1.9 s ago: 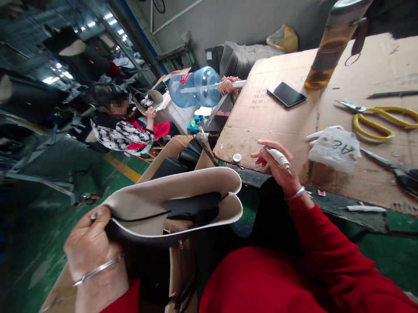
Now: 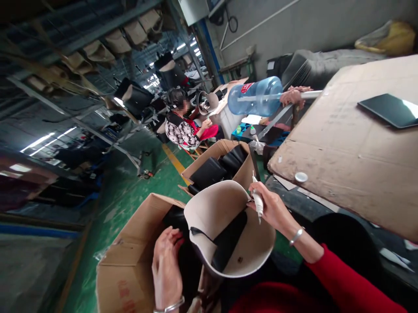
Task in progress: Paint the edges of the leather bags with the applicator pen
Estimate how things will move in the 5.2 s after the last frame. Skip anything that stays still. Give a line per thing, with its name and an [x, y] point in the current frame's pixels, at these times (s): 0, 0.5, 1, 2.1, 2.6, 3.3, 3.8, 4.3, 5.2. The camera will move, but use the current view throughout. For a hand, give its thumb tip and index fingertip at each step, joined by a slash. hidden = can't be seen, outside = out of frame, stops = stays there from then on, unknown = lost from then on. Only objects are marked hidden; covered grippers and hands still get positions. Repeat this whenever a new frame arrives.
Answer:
white applicator pen: [257, 201] [266, 197] [256, 199] [271, 198] [286, 196] [358, 172] [345, 174] [372, 172] [353, 174]
black leather bag with cream lining: [229, 230] [238, 235] [224, 247] [256, 254] [268, 252] [288, 240] [291, 236] [293, 237] [297, 241]
left hand: [170, 237]/[171, 229] [208, 206]/[202, 188] [202, 234]/[198, 209] [261, 204]/[263, 187] [267, 195]/[265, 193] [296, 191]/[290, 191] [301, 189]/[295, 189] [305, 190]/[299, 189] [308, 191]/[303, 190]
right hand: [248, 203]/[249, 193] [253, 200]/[258, 192] [245, 201]/[249, 193] [261, 194]/[264, 191] [278, 190]/[279, 185] [328, 170]/[326, 173] [320, 172]/[320, 177] [337, 169]/[330, 176] [327, 177]/[322, 186]

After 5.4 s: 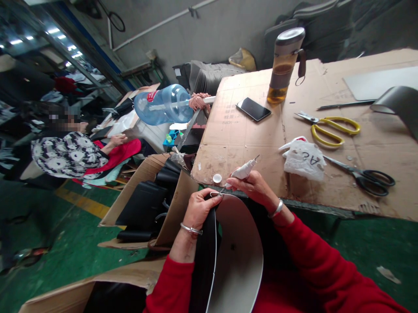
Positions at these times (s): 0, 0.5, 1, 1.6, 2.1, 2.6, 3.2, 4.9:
white applicator pen: [242, 170] [247, 171] [241, 175] [247, 170] [246, 172] [246, 177] [250, 177] [254, 175]
black leather bag with cream lining: [227, 254] [224, 253] [220, 252] [224, 251] [225, 251] [226, 251] [224, 258] [156, 280]
left hand: [224, 198]/[222, 198] [216, 195]/[214, 194] [214, 193]/[211, 193] [215, 191]/[212, 190] [214, 192]/[212, 191] [213, 190]/[211, 190] [203, 199]/[201, 198] [60, 246]/[61, 247]
right hand: [229, 181]/[231, 188] [230, 176]/[231, 176] [225, 180]/[228, 178] [228, 177]/[230, 175] [228, 183]/[228, 182] [227, 188]/[225, 183] [231, 183]/[228, 178] [234, 177]/[234, 172]

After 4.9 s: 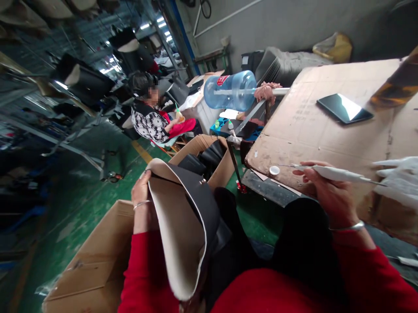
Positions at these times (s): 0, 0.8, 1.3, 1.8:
white applicator pen: [334, 174] [226, 204] [188, 215] [178, 220]
black leather bag with cream lining: [186, 228] [188, 178] stops
left hand: [151, 170]/[151, 172] [161, 214]/[171, 212] [189, 247]/[191, 253] [189, 241]/[190, 245]

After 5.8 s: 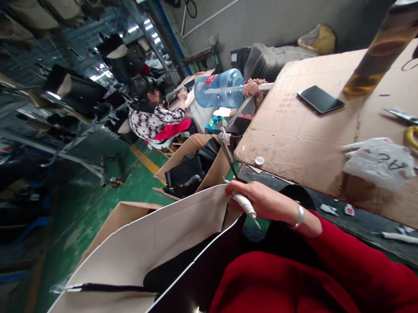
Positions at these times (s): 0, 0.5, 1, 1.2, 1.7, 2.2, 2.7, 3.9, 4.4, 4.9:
white applicator pen: [243, 203] [216, 196] [226, 205] [222, 209] [225, 191] [216, 187] [227, 188] [288, 156] [302, 150] [297, 154]
black leather bag with cream lining: [160, 256] [200, 253] [219, 254] [215, 256] [211, 250] [219, 255] [225, 246] [257, 212] stops
right hand: [231, 209]/[227, 199] [208, 205]/[207, 195] [215, 211]/[214, 202] [211, 216]/[210, 208] [215, 197]/[216, 181] [212, 192]/[208, 179] [219, 189]/[219, 177] [272, 157]/[273, 158] [281, 152]/[278, 159] [278, 159]/[276, 164]

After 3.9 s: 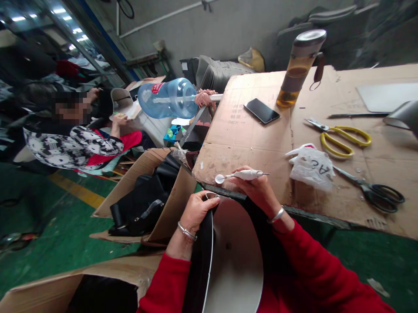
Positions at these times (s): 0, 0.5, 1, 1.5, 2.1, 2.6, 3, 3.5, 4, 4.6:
white applicator pen: [247, 175] [257, 169] [254, 173] [250, 175] [256, 169] [248, 178] [255, 171] [254, 176] [251, 178] [253, 190]
black leather bag with cream lining: [225, 255] [225, 255] [227, 258] [228, 258] [222, 258] [219, 263] [220, 259] [221, 259] [222, 261] [223, 264]
left hand: [223, 200]/[218, 201] [225, 199]/[221, 199] [227, 202]/[223, 201] [228, 203]/[225, 204] [216, 200]/[215, 200] [214, 207]/[211, 210] [214, 201]/[211, 200] [217, 200]/[215, 200] [217, 201]/[216, 201] [211, 200]/[208, 198]
right hand: [231, 179]/[234, 178] [239, 174]/[238, 179] [237, 183]/[237, 186] [236, 184]/[238, 192] [238, 174]/[238, 177] [231, 184]/[232, 180] [237, 175]/[236, 177] [237, 187]/[235, 185] [237, 190]/[234, 189] [233, 201]/[228, 194]

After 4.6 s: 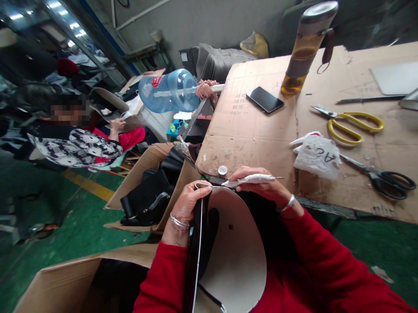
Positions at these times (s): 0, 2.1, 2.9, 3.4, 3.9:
white applicator pen: [255, 179] [223, 235] [210, 255] [212, 258] [223, 290]
black leather bag with cream lining: [225, 248] [134, 293] [166, 287] [169, 295] [177, 299]
right hand: [235, 190]/[230, 183] [208, 246]/[203, 234] [217, 248]/[200, 255] [212, 262]/[193, 252] [221, 287]/[203, 299]

